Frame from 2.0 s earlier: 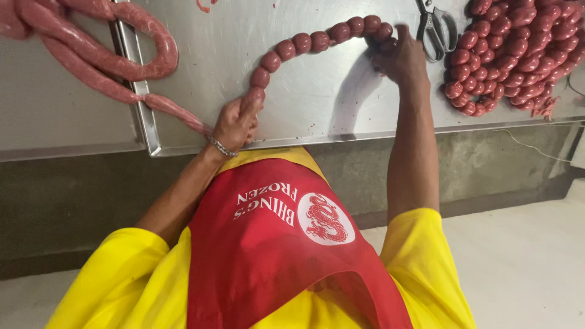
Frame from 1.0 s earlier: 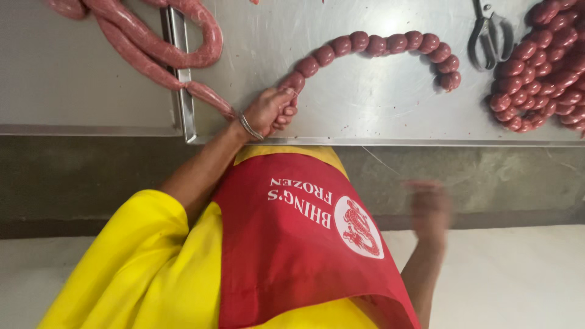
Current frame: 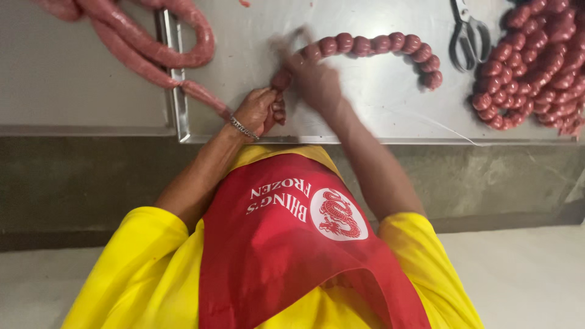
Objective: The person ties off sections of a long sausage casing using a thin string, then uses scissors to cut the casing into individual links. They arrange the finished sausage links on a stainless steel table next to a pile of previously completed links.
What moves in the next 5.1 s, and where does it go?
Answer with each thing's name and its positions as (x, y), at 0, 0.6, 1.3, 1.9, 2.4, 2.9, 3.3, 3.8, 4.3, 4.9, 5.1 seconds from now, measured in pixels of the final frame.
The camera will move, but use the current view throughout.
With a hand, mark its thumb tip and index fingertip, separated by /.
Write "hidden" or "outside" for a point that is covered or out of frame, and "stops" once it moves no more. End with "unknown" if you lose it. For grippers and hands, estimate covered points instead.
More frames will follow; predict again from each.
chain of round sausage links: (361, 46) (355, 52) (357, 43) (346, 48) (355, 57) (347, 60) (339, 57) (362, 60) (359, 53) (368, 58) (371, 62)
long stuffed sausage casing: (183, 60) (182, 64) (173, 55) (175, 66) (170, 61) (168, 58) (172, 64) (193, 60) (185, 69) (189, 63) (196, 63)
black-handled scissors: (466, 26) (466, 26) (466, 26) (466, 26) (466, 26) (466, 26) (491, 42) (485, 103) (331, 138) (313, 136) (311, 130)
thin white string: (439, 125) (394, 166) (309, 124) (382, 157) (350, 202) (308, 128) (297, 127) (308, 126) (304, 129) (298, 133) (297, 134)
left hand: (277, 89)/(278, 99) (264, 85)/(253, 96) (275, 97)/(276, 114) (287, 80)/(292, 94) (279, 89)/(284, 88) (274, 93)/(280, 91) (267, 101)/(270, 101) (277, 95)/(284, 94) (278, 96)/(287, 96) (273, 101)/(283, 103) (276, 102)/(287, 102)
right hand: (312, 70)/(304, 61) (414, 191)/(412, 189) (414, 99)/(435, 75) (322, 153)/(310, 133) (380, 222)/(374, 218) (430, 201)/(427, 211) (457, 69)/(475, 51) (446, 125)/(442, 115) (342, 167)/(324, 154) (309, 156)/(316, 153) (306, 154)/(314, 147)

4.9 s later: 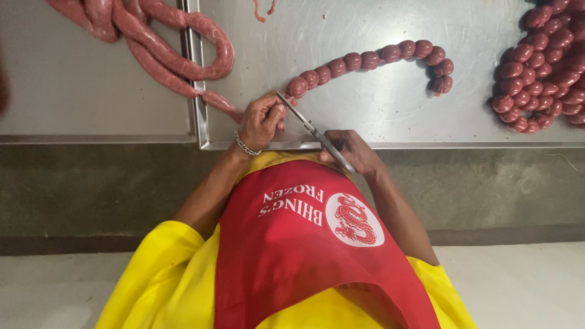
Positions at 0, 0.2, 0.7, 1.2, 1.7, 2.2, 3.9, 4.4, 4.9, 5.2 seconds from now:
chain of round sausage links: (379, 58) (383, 61) (379, 55) (365, 60) (430, 69) outside outside outside outside outside
long stuffed sausage casing: (203, 73) (209, 73) (205, 67) (196, 62) (202, 54) (214, 52) (229, 61) (222, 50) (201, 55) (202, 48)
black-handled scissors: (320, 137) (319, 132) (471, 45) (483, 13) stops
thin white string: (308, 135) (306, 136) (303, 137) hidden hidden hidden hidden hidden (284, 139) (287, 135)
left hand: (282, 104)/(293, 106) (285, 106)/(296, 105) (288, 114)/(290, 121) (268, 139)/(273, 141) (276, 131)/(282, 132) (293, 116)/(295, 114) (302, 118)/(301, 117) (297, 112)/(294, 112) (282, 110)/(286, 109) (283, 114)/(285, 118)
right hand: (318, 157)/(327, 154) (316, 155)/(324, 148) (459, 72)/(470, 69) (406, 63)/(411, 34) (476, 75)/(472, 55) outside outside outside outside outside

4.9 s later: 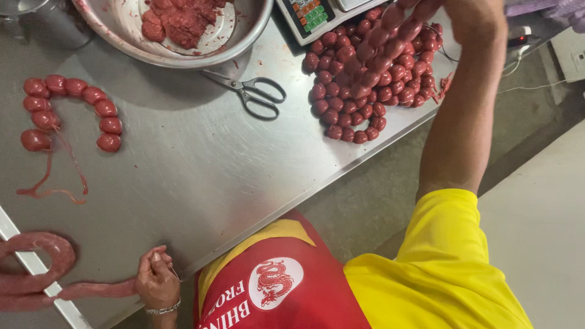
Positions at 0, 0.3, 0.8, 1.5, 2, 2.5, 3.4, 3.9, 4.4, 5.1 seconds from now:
chain of round sausage links: (388, 41) (368, 52) hidden hidden hidden hidden hidden hidden hidden hidden
long stuffed sausage casing: (38, 283) (41, 274) (102, 204) (110, 229) (108, 227) (113, 225) (95, 223) (96, 222) (107, 217) (106, 223)
thin white string: (175, 272) (179, 266) (189, 250) (206, 223) (244, 223) (202, 222) (207, 205) (201, 205) (239, 196) (177, 202)
left hand: (155, 255)/(161, 248) (161, 254)/(169, 253) (203, 203)/(211, 204) (172, 207)/(184, 202) (168, 213)/(175, 214) (203, 207)/(210, 200) (202, 214)/(207, 204) (204, 213)/(195, 191) (168, 198)/(173, 197) (192, 207)/(194, 192)
right hand: outside/(419, 4) (381, 51)/(395, 28) (224, 217)/(207, 182) (249, 190)/(244, 190) (297, 204)/(297, 204) (214, 226)/(225, 223) (214, 194)/(215, 204) (201, 200)/(206, 207) (263, 171)/(271, 176) (189, 195)/(193, 190)

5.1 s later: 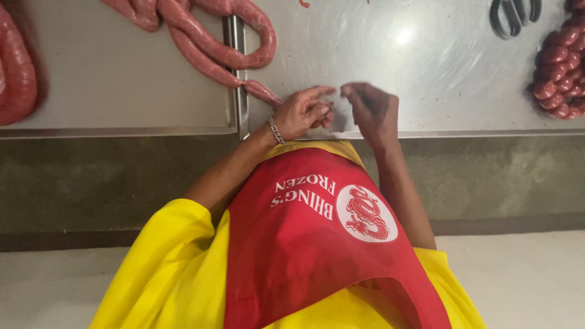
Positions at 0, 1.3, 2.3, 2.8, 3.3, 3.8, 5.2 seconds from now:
long stuffed sausage casing: (245, 62) (250, 65) (246, 32) (285, 37) (254, 69) (231, 75) (239, 80)
thin white string: (338, 95) (391, 118) hidden hidden hidden hidden hidden
left hand: (326, 107)/(333, 94) (212, 79)/(219, 61) (357, 103)/(335, 100) (362, 123)/(334, 106) (285, 126)/(284, 109) (258, 132)/(245, 114) (198, 54)/(227, 58)
right hand: (343, 95)/(341, 93) (295, 118)/(290, 93) (333, 119)/(355, 20) (400, 118)/(400, 74) (385, 117)/(389, 112) (381, 107)/(386, 106) (290, 124)/(305, 111)

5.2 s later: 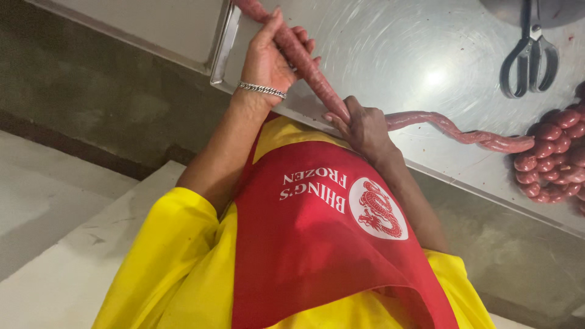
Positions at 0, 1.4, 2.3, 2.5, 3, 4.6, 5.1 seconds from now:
long stuffed sausage casing: (297, 57) (285, 64) (282, 59) (283, 72) (287, 66) (321, 77) (324, 81)
left hand: (271, 14)/(295, 30) (275, 13)/(286, 27) outside/(275, 28) outside/(278, 27) outside/(282, 31) (382, 109)/(360, 93) (383, 117)/(363, 100)
right hand: (327, 119)/(346, 111) (303, 61)/(311, 36) (323, 20)/(326, 0) (272, 94)/(287, 67) (277, 72)/(291, 59) unknown

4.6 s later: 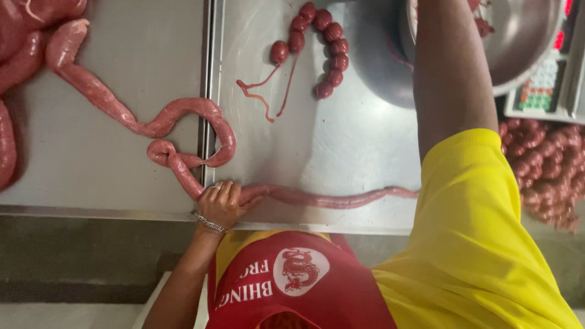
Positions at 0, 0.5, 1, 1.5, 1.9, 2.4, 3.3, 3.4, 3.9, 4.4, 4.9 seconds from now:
long stuffed sausage casing: (194, 187) (199, 188) (196, 189) (211, 189) (215, 201) (218, 205) (237, 211) (235, 211) (218, 214) (209, 220) (198, 230)
left hand: (260, 195)/(237, 188) (264, 201)/(241, 193) (258, 204)/(240, 191) (258, 207)/(240, 199) (250, 208)/(235, 203) (254, 222)/(245, 216) (258, 219)/(245, 214) (254, 217)/(240, 212) (232, 222)/(217, 215) (208, 224)/(188, 218) (193, 236)/(168, 227)

